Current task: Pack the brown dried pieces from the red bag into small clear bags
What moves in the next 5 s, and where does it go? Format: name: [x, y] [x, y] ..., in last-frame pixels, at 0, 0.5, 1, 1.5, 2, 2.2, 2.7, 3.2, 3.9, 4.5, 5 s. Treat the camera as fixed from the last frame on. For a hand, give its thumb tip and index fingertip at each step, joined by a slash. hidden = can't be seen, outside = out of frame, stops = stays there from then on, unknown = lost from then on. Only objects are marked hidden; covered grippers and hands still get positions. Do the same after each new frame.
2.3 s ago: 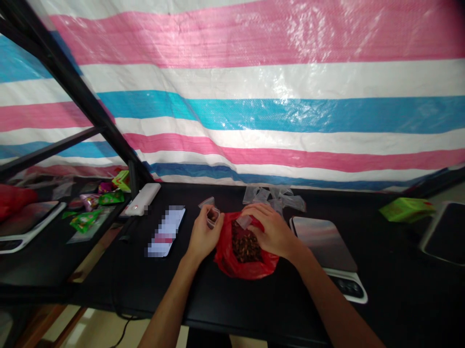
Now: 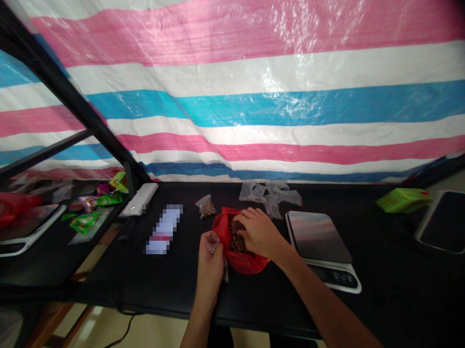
small clear plastic scoop cup: [238, 227] [238, 224] [247, 213] [248, 220] [238, 229] [238, 228] [235, 225] [238, 216] [233, 218] [234, 221] [240, 218]
small clear zip bag: [214, 245] [216, 227] [208, 229] [224, 252] [216, 247] [214, 247] [216, 247] [212, 229] [227, 222] [227, 224] [215, 213]
left hand: [220, 243]/[216, 238] [226, 227]/[221, 223] [215, 224]/[212, 224] [228, 243]/[223, 247] [225, 239]/[220, 244] [224, 237]/[218, 242] [221, 233]/[217, 238] [218, 226]/[215, 221] [234, 224]/[235, 215] [233, 225]/[234, 213] [222, 209]/[218, 204]
right hand: [241, 232]/[236, 226] [242, 227]/[237, 218] [252, 218]/[242, 211] [254, 226]/[242, 221] [245, 232]/[235, 226] [243, 230]/[235, 225] [238, 230]/[231, 223] [245, 220]/[238, 212] [237, 222]/[229, 213] [234, 225]/[229, 215] [241, 220]/[234, 214]

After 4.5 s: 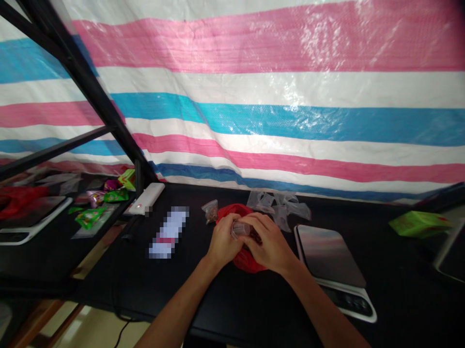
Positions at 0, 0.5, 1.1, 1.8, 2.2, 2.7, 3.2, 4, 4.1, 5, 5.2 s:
small clear plastic scoop cup: [242, 229] [247, 226] [246, 223] [243, 227] [247, 211] [246, 226] [245, 229] [244, 233] stops
small clear zip bag: [235, 231] [224, 219] [229, 221] [226, 219] [230, 220] [232, 226] [265, 224] [332, 256] [332, 256] [329, 252] [300, 250]
left hand: [241, 233]/[243, 220] [232, 216]/[227, 210] [234, 223]/[234, 207] [232, 219]/[231, 206] [239, 222]/[236, 204] [238, 225]/[229, 206] [244, 230]/[232, 206] [236, 220]/[240, 220] [234, 217]/[237, 216] [215, 210]/[214, 203] [214, 211]/[213, 202]
right hand: [244, 234]/[239, 223] [250, 229]/[243, 222] [253, 226]/[246, 222] [252, 235]/[242, 227] [255, 222]/[247, 213] [240, 238]/[237, 224] [280, 216]/[280, 210] [345, 240]/[328, 223] [351, 247]/[334, 228] [324, 257]/[319, 234] [302, 256]/[292, 237]

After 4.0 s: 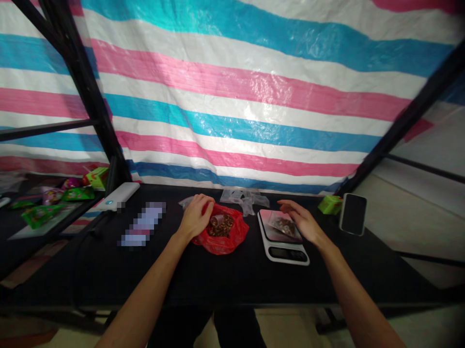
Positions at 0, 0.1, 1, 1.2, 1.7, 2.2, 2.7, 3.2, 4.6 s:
small clear zip bag: [282, 225] [282, 225] [280, 223] [259, 219] [234, 220] [241, 217] [278, 223] [276, 218] [279, 229]
left hand: [212, 202]/[215, 205] [210, 201]/[213, 202] [193, 198]/[193, 192] [193, 199]/[192, 191] [191, 201]/[193, 191] [190, 202]/[193, 193] stops
right hand: [288, 211]/[278, 203] [291, 215]/[282, 205] [277, 227]/[274, 212] [261, 223]/[254, 211] [233, 224]/[225, 205] [241, 221]/[235, 205] [280, 223]/[279, 206] [271, 213]/[266, 208] [267, 217]/[261, 217]

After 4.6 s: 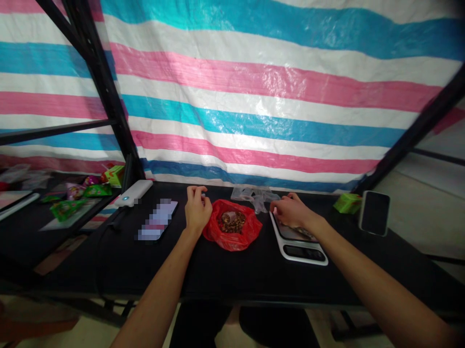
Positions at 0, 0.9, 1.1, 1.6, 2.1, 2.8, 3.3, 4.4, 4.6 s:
small clear zip bag: [294, 226] [297, 225] [297, 225] [293, 223] [250, 215] [249, 219] [290, 216] [298, 226] [298, 226]
right hand: [280, 215]/[274, 214] [289, 213]/[283, 200] [292, 228]/[289, 204] [289, 227]/[286, 214] [248, 219]/[243, 207] [248, 223]/[241, 210] [284, 216]/[280, 205] [309, 217]/[309, 191] [306, 217]/[305, 192]

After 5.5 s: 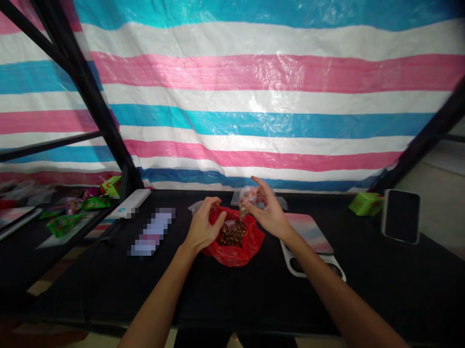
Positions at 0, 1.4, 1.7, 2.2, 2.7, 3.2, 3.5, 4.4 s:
small clear plastic scoop cup: [230, 224] [230, 224] [230, 224] [230, 224] [230, 224] [230, 224] [230, 224] [243, 223]
small clear zip bag: [251, 199] [232, 218] [232, 220] [234, 222] [216, 201] [204, 207] stops
small clear zip bag: hidden hidden hidden hidden hidden [260, 200] [235, 205] [227, 263]
left hand: [221, 212]/[222, 205] [229, 209]/[230, 212] [230, 210]/[231, 211] [232, 212]/[233, 213] [207, 197]/[208, 200] [193, 198]/[190, 194] [226, 208]/[227, 201] [228, 252]/[228, 241]
right hand: [246, 202]/[253, 179] [238, 208]/[238, 197] [238, 209]/[239, 197] [237, 212]/[236, 201] [248, 206]/[245, 198] [264, 205]/[260, 199] [244, 209]/[241, 208] [251, 225]/[236, 223]

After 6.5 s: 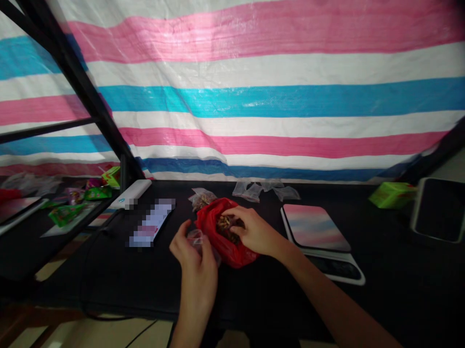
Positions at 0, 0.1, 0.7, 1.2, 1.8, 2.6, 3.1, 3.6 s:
small clear plastic scoop cup: [232, 222] [233, 218] [240, 202] [233, 201] [240, 193] [247, 199] [258, 187] [259, 210]
small clear zip bag: [198, 243] [187, 220] [228, 206] [227, 210] [223, 209] [208, 210] [199, 211] [213, 206]
red plastic bag of brown dried pieces: [228, 233] [228, 233] [228, 233] [228, 233] [228, 233] [228, 229] [238, 217] [241, 218]
left hand: [205, 233]/[192, 221] [203, 218]/[183, 200] [230, 214]/[233, 189] [238, 212]/[232, 196] [230, 206]/[228, 193] [216, 195]/[217, 193] [212, 197]/[212, 190] [228, 211]/[220, 203]
right hand: [234, 228]/[221, 217] [235, 224]/[223, 211] [244, 210]/[237, 196] [243, 206]/[228, 193] [250, 201]/[235, 187] [259, 206]/[240, 195] [273, 194]/[252, 180] [267, 215]/[254, 210]

